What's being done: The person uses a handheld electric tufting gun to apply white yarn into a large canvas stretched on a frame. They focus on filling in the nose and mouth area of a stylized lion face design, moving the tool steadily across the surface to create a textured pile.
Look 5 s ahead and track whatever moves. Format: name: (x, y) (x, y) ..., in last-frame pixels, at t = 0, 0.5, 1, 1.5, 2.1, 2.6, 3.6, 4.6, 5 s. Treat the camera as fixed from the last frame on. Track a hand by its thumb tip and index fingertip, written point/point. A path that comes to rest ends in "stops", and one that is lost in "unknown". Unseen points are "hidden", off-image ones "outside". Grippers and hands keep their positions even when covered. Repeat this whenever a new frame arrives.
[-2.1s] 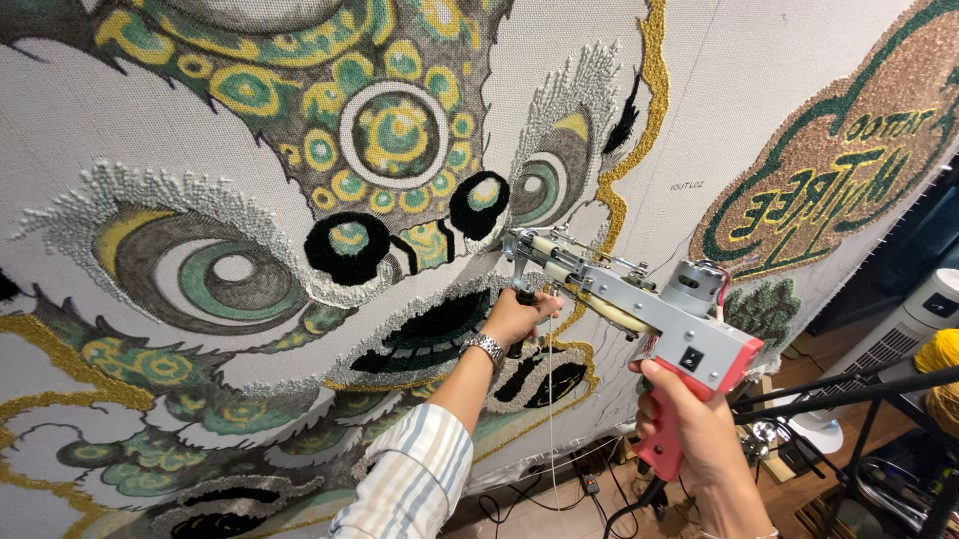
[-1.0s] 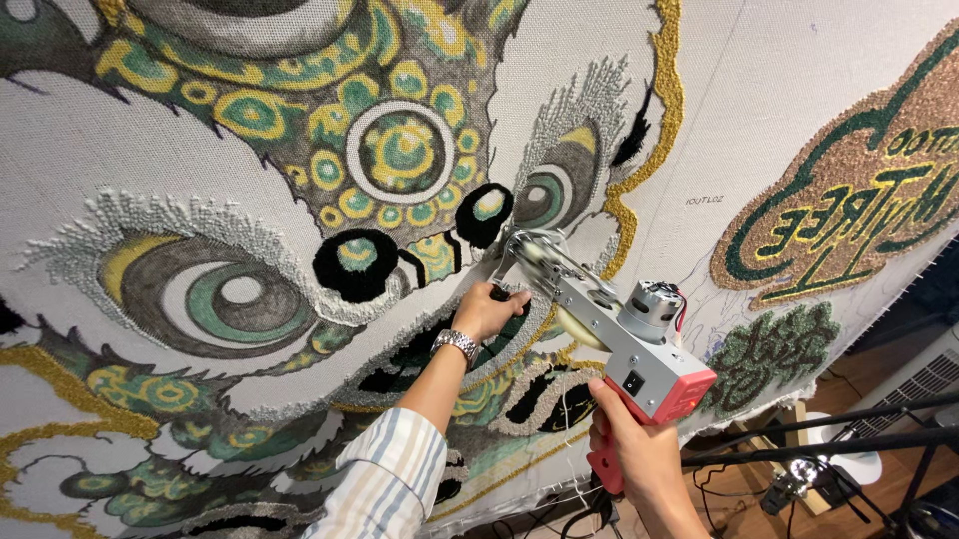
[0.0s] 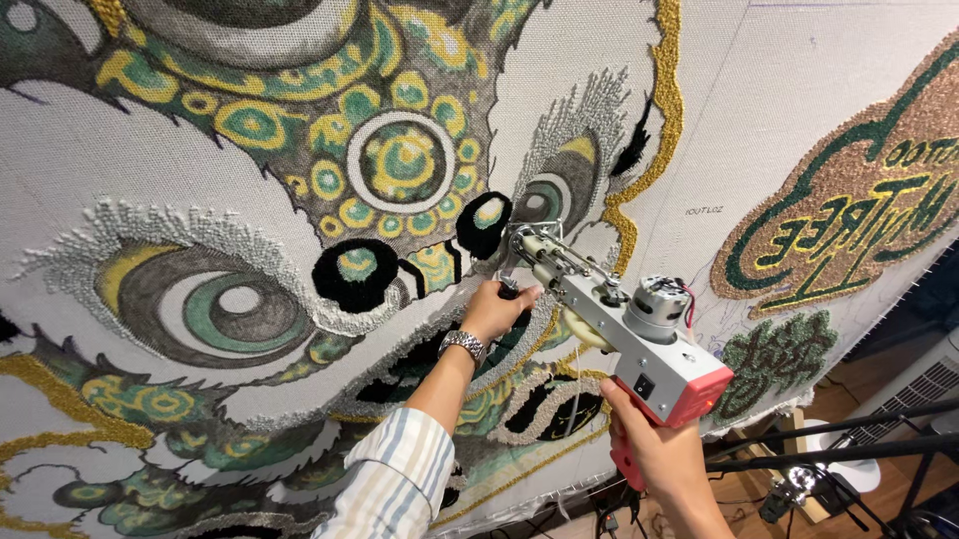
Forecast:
grey and pink tufting gun: (623, 329) (618, 329) (608, 328) (607, 328) (724, 344) (738, 362) (750, 385) (733, 388) (727, 384)
white yarn strand: (575, 412) (562, 416) (546, 407) (566, 419) (595, 435) (590, 457) (626, 458) stops
left hand: (540, 291)/(527, 308) (542, 288)/(539, 301) (539, 290)/(538, 298) (545, 288)/(546, 294) (595, 329)/(603, 333) (599, 344)/(608, 344) (516, 232)/(511, 231) (513, 258)/(509, 257) (554, 331)/(548, 303)
right hand: (608, 388)/(613, 404) (607, 391)/(622, 380) (602, 394)/(618, 365) (609, 397)/(621, 374) (737, 420)/(720, 399) (754, 435)/(728, 414) (763, 459)/(746, 438) (749, 462)/(745, 436) (739, 456)/(713, 444)

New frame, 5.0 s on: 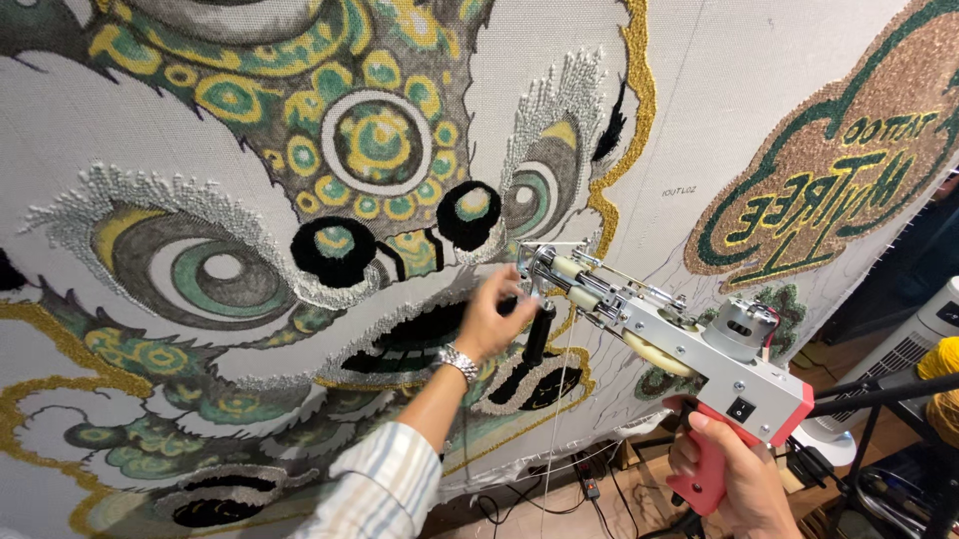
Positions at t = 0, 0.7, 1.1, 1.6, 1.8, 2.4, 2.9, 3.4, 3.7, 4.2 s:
grey and pink tufting gun: (689, 350) (667, 337) (663, 330) (652, 326) (651, 325) (635, 325) (669, 342) (665, 331) (658, 324) (615, 307)
white yarn strand: (557, 412) (521, 424) (514, 421) (508, 419) (506, 418) (498, 411) (508, 415) (505, 415) (497, 410) (509, 394)
left hand: (528, 302)/(523, 275) (565, 325)/(558, 331) (556, 331)/(547, 338) (546, 326)/(542, 334) (547, 325)/(538, 335) (539, 307)/(539, 309) (548, 324)/(543, 326) (551, 313)/(539, 319) (550, 307)/(539, 313) (537, 289)/(530, 291)
right hand: (696, 417)/(675, 408) (675, 404)/(649, 398) (669, 397)/(642, 393) (656, 388)/(630, 387) (653, 387)/(626, 387) (632, 385)/(623, 382) (676, 407)/(653, 400) (667, 395)/(644, 389) (664, 386)/(650, 379) (600, 362)/(605, 365)

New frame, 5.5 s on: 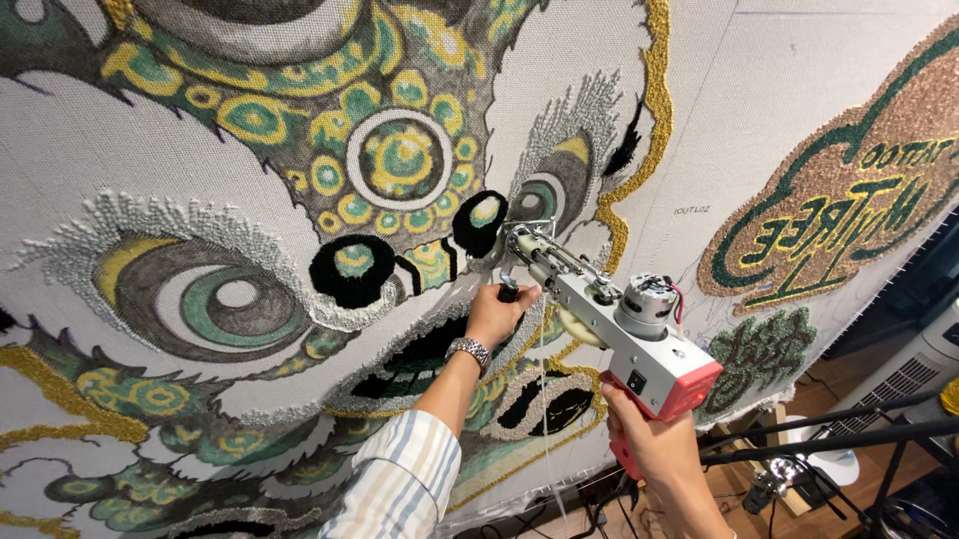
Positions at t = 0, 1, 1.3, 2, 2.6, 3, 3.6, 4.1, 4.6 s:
grey and pink tufting gun: (617, 326) (598, 319) (597, 319) (598, 318) (728, 330) (751, 337) (742, 335) (738, 343) (734, 341)
white yarn strand: (544, 412) (571, 395) (542, 381) (562, 470) (580, 427) (588, 442) (598, 424) stops
left hand: (540, 293)/(532, 296) (532, 284)/(526, 291) (506, 273)/(516, 279) (503, 266)/(519, 272) (598, 318)/(604, 322) (617, 332)/(605, 336) (516, 244)/(503, 231) (501, 223)/(498, 222) (512, 273)/(501, 237)
right hand: (608, 389)/(611, 394) (607, 385)/(615, 361) (608, 388)/(616, 366) (611, 396)/(618, 368) (757, 405)/(727, 385) (779, 417)/(742, 398) (762, 410)/(724, 394) (760, 418)/(721, 401) (752, 414)/(715, 401)

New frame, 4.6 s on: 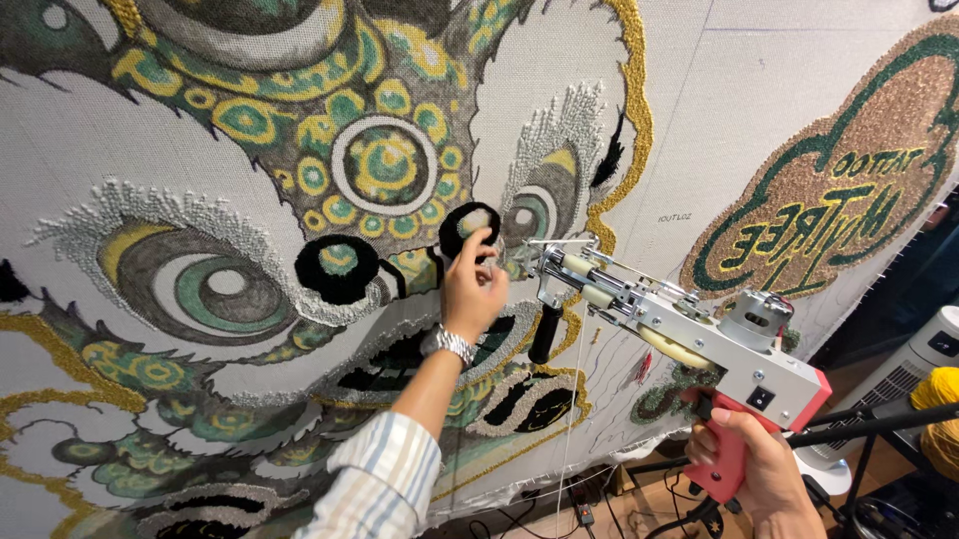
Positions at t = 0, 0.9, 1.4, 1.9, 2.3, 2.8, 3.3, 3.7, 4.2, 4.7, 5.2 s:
grey and pink tufting gun: (704, 341) (681, 345) (671, 335) (658, 325) (616, 307) (593, 313) (591, 311) (616, 319) (712, 337) (614, 346) (508, 371)
white yarn strand: (571, 419) (556, 434) (538, 431) (545, 425) (530, 409) (526, 395) (570, 392) (544, 401) (570, 430) (522, 449) (448, 470)
left hand: (496, 270)/(487, 235) (570, 340)/(565, 342) (560, 340)/(552, 343) (561, 327)/(551, 332) (540, 291)/(534, 300) (526, 287)/(520, 285) (525, 281)/(521, 281) (543, 297)/(541, 296) (586, 317)/(594, 319) (502, 349)/(512, 353) (414, 383)/(431, 391)
right hand: (717, 411)/(686, 400) (703, 419)/(690, 404) (689, 407)/(666, 394) (671, 392)/(641, 385) (614, 375)/(607, 364) (581, 376)/(584, 374) (586, 378)/(589, 364) (618, 392)/(620, 385) (733, 413)/(709, 386) (732, 360)/(643, 354) (503, 281)/(496, 230)

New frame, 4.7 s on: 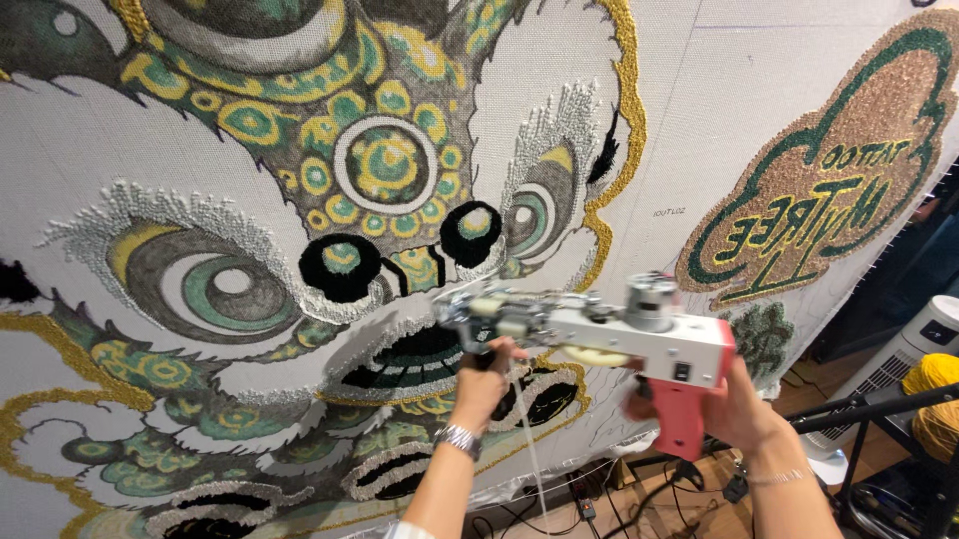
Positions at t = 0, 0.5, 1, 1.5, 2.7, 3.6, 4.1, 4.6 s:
grey and pink tufting gun: (617, 338) (514, 366) (512, 405) (515, 396) (660, 399) (486, 314) (308, 384) (373, 433)
white yarn strand: (529, 442) (457, 464) (455, 479) (470, 483) outside (592, 444) (536, 506) (691, 203)
left hand: (508, 344)/(518, 348) (422, 379)/(438, 387) (420, 405)/(420, 416) (427, 411)/(436, 417) (556, 449)/(548, 442) (414, 410)/(415, 409) (229, 494)/(252, 479) (290, 492)/(304, 489)
right hand: (734, 349)/(646, 346) (507, 276)/(500, 227) (508, 290)/(500, 241) (517, 320)/(511, 298) (739, 434)/(705, 442) (683, 461)/(695, 471) (764, 308)/(731, 318) outside

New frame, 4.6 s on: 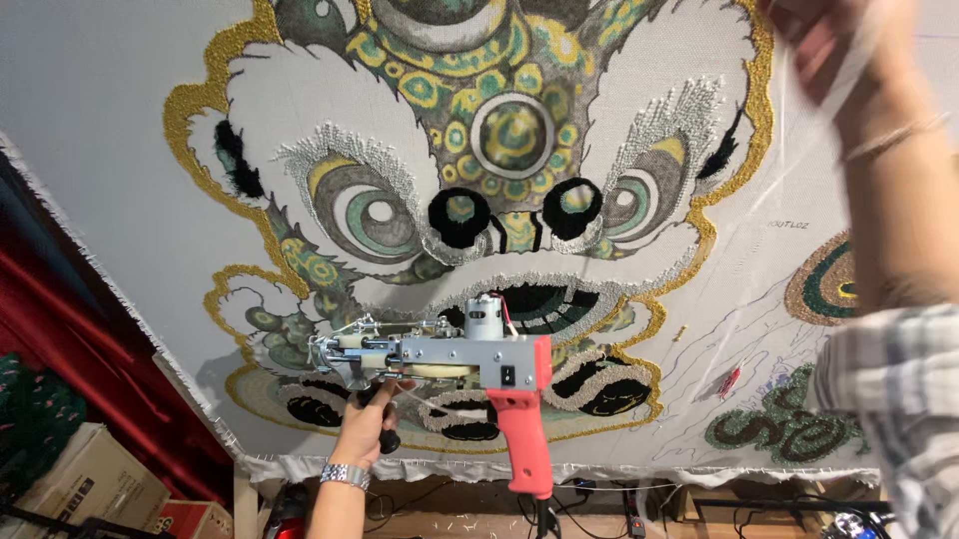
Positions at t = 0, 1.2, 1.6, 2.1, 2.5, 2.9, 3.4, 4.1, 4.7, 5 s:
grey and pink tufting gun: (457, 359) (621, 349) (652, 371) (642, 375) (616, 372) (598, 358) stops
white yarn strand: (772, 202) (507, 445) (519, 465) (496, 453) (487, 437) (471, 423) stops
left hand: (390, 380)/(399, 383) (515, 353)/(525, 346) (543, 364)/(543, 371) (534, 357)/(534, 366) (519, 349)/(516, 350) (515, 332)/(509, 339) (516, 329)/(512, 335) (515, 337)/(510, 343) stops
right hand: outside (671, 386)/(634, 407) (696, 419)/(658, 435) (663, 421)/(630, 433) (614, 412)/(608, 417) (593, 396)/(598, 398) (586, 392)/(587, 399) (599, 403)/(599, 408) (587, 398)/(590, 402) (587, 398)/(590, 402)

